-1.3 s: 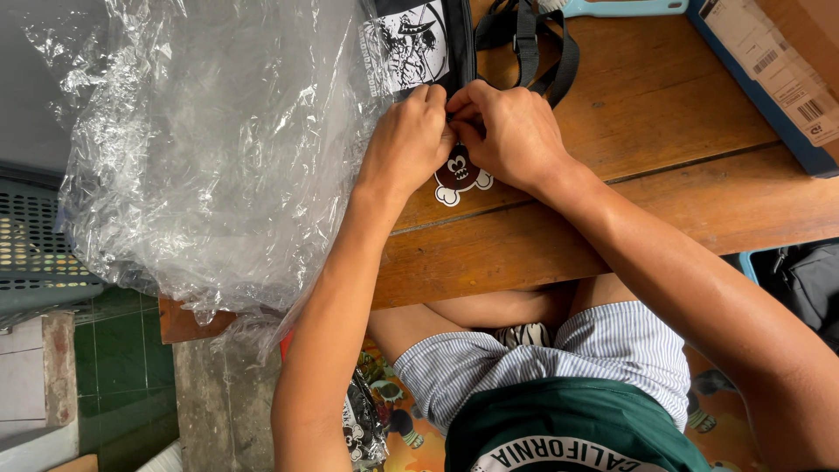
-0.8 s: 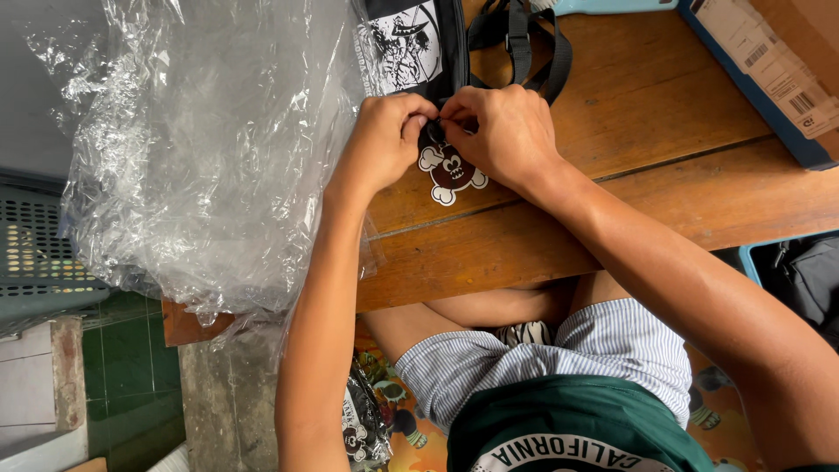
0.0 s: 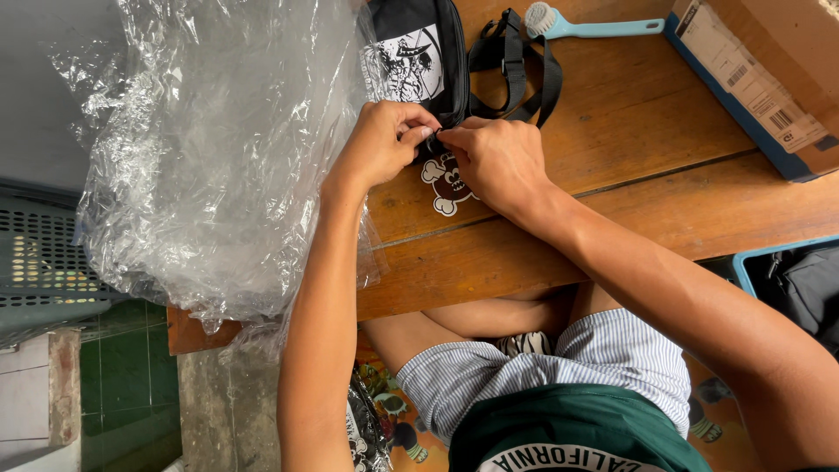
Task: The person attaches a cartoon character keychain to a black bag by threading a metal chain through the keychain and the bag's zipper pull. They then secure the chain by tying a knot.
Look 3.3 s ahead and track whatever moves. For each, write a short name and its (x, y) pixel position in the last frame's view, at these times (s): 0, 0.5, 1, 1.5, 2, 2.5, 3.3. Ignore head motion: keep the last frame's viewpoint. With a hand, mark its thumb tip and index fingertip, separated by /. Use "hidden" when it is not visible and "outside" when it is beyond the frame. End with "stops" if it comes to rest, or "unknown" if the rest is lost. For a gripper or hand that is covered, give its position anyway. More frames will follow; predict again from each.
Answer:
left hand: (427, 131)/(438, 128) (431, 134)/(441, 130) (434, 139)/(441, 138) (435, 138)/(433, 148) (431, 150)/(441, 142) (429, 152)/(436, 137) (417, 151)/(435, 144)

